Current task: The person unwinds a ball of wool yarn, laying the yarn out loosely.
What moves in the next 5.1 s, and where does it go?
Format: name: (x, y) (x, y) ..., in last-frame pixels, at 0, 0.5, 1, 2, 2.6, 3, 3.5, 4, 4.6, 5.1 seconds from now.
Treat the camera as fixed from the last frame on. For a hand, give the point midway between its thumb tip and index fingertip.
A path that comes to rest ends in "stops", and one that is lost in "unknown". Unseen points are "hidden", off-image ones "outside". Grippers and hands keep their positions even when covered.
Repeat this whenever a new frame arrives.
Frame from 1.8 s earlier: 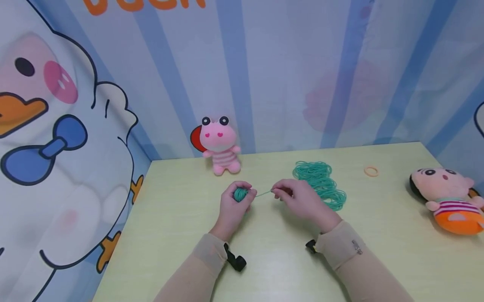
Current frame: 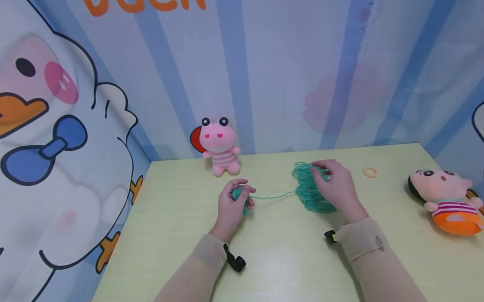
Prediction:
right hand: (305, 167) (261, 193) (275, 185) (323, 170) (307, 166) (261, 195) (280, 181) (316, 166) (325, 174) (325, 170)

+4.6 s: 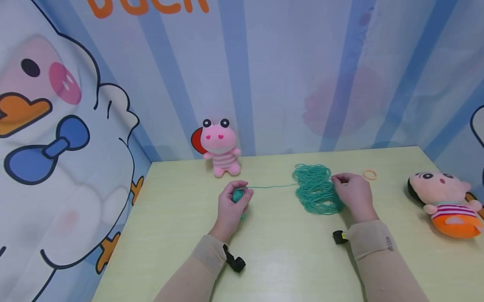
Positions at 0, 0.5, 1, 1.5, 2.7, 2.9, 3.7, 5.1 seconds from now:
right hand: (325, 176) (325, 173) (267, 186) (270, 185) (324, 175) (323, 177) (258, 204) (325, 175)

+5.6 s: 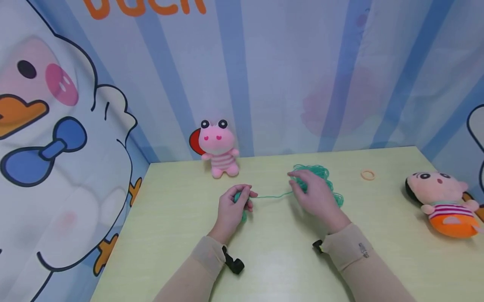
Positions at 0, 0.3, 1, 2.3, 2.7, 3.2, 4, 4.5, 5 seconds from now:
right hand: (287, 175) (262, 198) (296, 173) (310, 168) (257, 194) (270, 194) (316, 168) (324, 177) (281, 175)

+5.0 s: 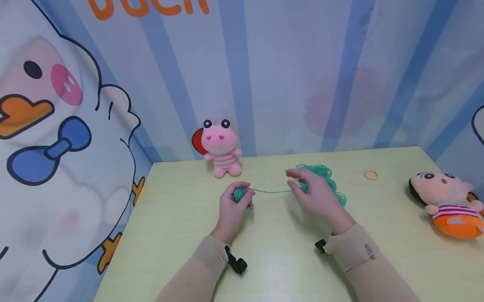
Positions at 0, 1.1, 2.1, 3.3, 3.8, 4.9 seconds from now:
left hand: (250, 185) (251, 186) (250, 185) (258, 194) (253, 187) (254, 187)
right hand: (284, 175) (305, 168) (315, 172) (291, 171) (318, 163) (272, 185)

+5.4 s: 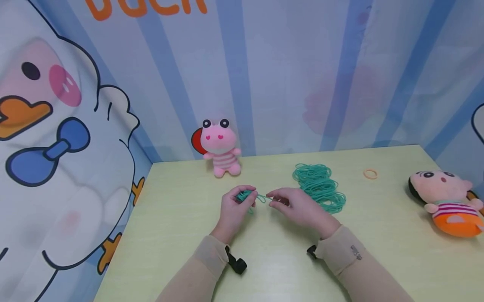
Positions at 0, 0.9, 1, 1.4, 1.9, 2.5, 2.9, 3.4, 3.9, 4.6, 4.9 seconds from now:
green yarn ball: (244, 196) (238, 197) (237, 196) (239, 192) (244, 193) (247, 196) (249, 197) (247, 195) (258, 203) (251, 194) (247, 192)
right hand: (266, 196) (313, 164) (317, 166) (322, 176) (311, 168) (268, 193) (285, 186) (295, 179) (295, 175) stops

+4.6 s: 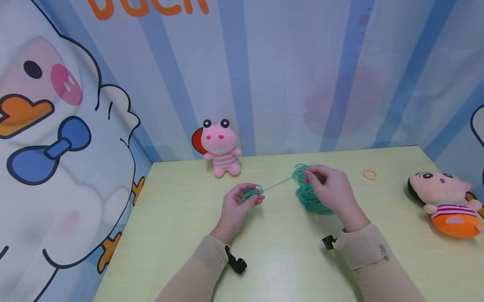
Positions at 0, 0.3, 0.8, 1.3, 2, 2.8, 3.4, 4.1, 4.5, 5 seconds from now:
green yarn ball: (251, 194) (247, 192) (244, 190) (240, 190) (240, 191) (236, 190) (244, 193) (250, 197) (254, 201) (254, 204)
left hand: (256, 188) (252, 184) (250, 184) (247, 185) (247, 183) (238, 178) (248, 182) (250, 185) (255, 187) (254, 186)
right hand: (298, 173) (296, 174) (300, 170) (306, 168) (308, 168) (338, 182) (320, 179) (274, 192) (298, 187) (327, 184)

